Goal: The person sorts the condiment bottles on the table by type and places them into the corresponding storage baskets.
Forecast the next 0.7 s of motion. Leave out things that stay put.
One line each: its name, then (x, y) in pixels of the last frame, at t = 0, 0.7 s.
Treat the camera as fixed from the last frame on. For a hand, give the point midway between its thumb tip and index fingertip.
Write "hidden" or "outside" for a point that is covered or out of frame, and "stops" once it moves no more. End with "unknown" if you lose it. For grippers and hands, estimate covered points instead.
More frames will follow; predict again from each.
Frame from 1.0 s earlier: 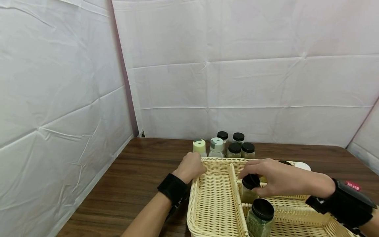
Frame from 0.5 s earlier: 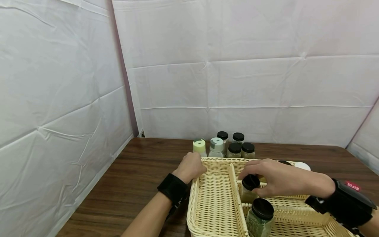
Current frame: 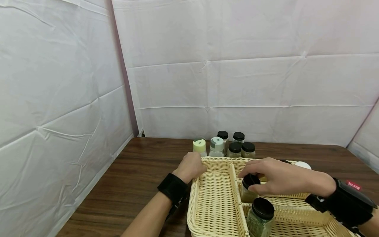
right hand: (242, 182) (241, 172)

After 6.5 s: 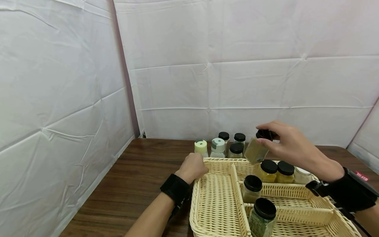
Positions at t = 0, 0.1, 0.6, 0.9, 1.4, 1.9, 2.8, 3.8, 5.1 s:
black-lidded jar of brown spice: (258, 147) (259, 147) (266, 155) (270, 162) (272, 171) (273, 180) (271, 187) stops
right hand: (256, 134) (257, 134) (263, 141) (265, 148) (266, 157) (264, 166) (262, 176) (261, 179) (245, 156)

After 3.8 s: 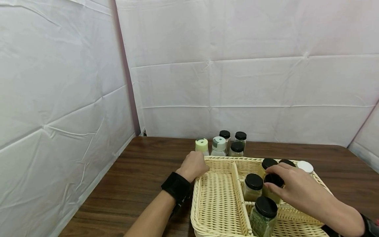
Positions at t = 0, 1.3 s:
right hand: (262, 178) (246, 155)

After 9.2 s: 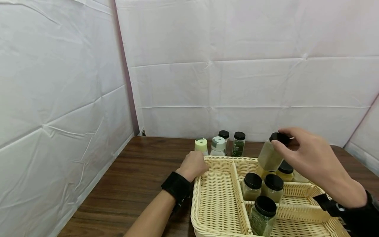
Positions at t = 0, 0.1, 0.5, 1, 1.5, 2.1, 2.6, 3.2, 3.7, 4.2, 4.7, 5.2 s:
black-lidded jar of olive-tan powder: (273, 152) (276, 154) (292, 161) (300, 167) (299, 182) (295, 188) (295, 190) stops
right hand: (273, 136) (277, 138) (289, 145) (298, 152) (296, 164) (291, 172) (289, 180) (289, 181) (303, 161) (313, 155) (304, 164) (303, 164)

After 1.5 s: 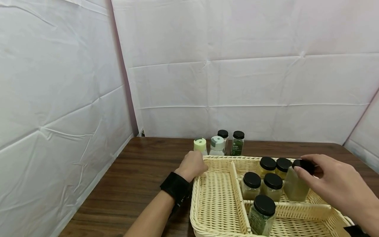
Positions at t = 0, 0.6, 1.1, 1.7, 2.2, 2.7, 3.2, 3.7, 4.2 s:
black-lidded jar of olive-tan powder: (298, 180) (295, 186) (294, 188) stops
right hand: (295, 162) (290, 171) (288, 178) (288, 179) (302, 159) (312, 153) (304, 163) stops

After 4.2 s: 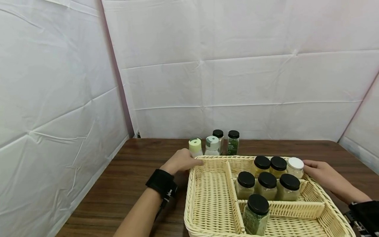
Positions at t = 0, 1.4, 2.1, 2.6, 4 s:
left hand: (200, 164) (198, 145) (199, 146) (199, 145) (198, 136)

